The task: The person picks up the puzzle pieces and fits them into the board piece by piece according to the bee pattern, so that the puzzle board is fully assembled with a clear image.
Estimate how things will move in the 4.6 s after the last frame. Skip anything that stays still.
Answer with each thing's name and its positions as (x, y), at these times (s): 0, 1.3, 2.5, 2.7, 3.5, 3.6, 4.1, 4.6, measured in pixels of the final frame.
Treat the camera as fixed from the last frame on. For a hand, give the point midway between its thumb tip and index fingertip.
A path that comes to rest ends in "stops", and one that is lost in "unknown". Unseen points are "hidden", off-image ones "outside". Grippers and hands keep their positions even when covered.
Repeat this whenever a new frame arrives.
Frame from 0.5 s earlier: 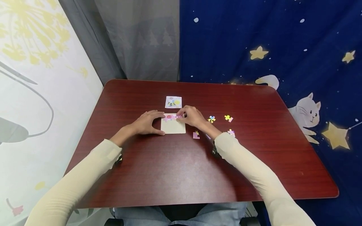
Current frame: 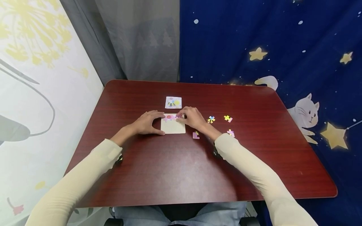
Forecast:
pink edge puzzle piece with bee tail: hidden (193, 118) (188, 116) (186, 117) (168, 122) stops
right hand: (173, 118) (189, 118) (186, 117) (183, 118) (168, 122) (166, 122) (164, 124) (162, 124)

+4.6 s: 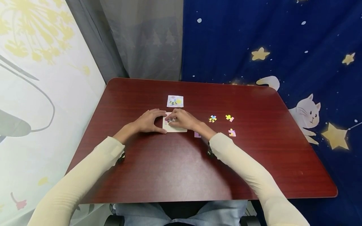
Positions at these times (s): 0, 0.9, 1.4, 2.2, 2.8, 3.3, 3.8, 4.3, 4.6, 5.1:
right hand: (164, 122) (165, 122) (175, 118) (189, 115) (203, 115) (211, 116) (209, 119) (207, 120) stops

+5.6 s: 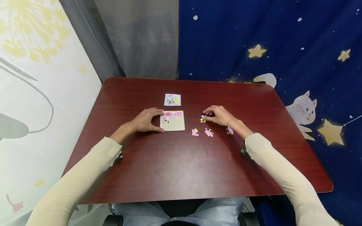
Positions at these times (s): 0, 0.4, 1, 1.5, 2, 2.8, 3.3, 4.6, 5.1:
puzzle piece with blue wing and bee stripes: (203, 119) (202, 118) (201, 118) (200, 118) (200, 118) (194, 117) (186, 116) (172, 120) (172, 120)
right hand: (200, 117) (198, 118) (198, 119) (198, 118) (198, 118) (192, 117) (183, 116) (169, 121) (169, 121)

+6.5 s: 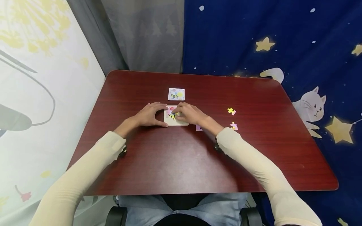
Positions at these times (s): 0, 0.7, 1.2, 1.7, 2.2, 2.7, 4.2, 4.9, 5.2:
right hand: (170, 115) (172, 115) (172, 114) (174, 114) (189, 108) (202, 105) (230, 112) (228, 112) (226, 112)

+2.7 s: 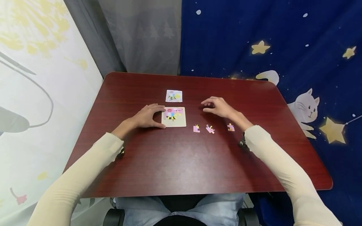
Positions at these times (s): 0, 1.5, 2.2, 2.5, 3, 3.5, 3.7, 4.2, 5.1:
yellow puzzle piece with pink edge: hidden (228, 112) (226, 112) (224, 112) (217, 111) (209, 110) (205, 110) (196, 111) (182, 114)
right hand: (200, 107) (227, 113) (224, 113) (223, 113) (216, 111) (207, 111) (204, 111) (194, 111) (180, 115)

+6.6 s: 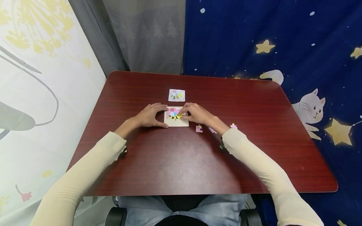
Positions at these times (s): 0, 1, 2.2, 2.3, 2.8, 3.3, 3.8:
right hand: (176, 117) (176, 117) (181, 118) (182, 119) (189, 123) (193, 129) (195, 131)

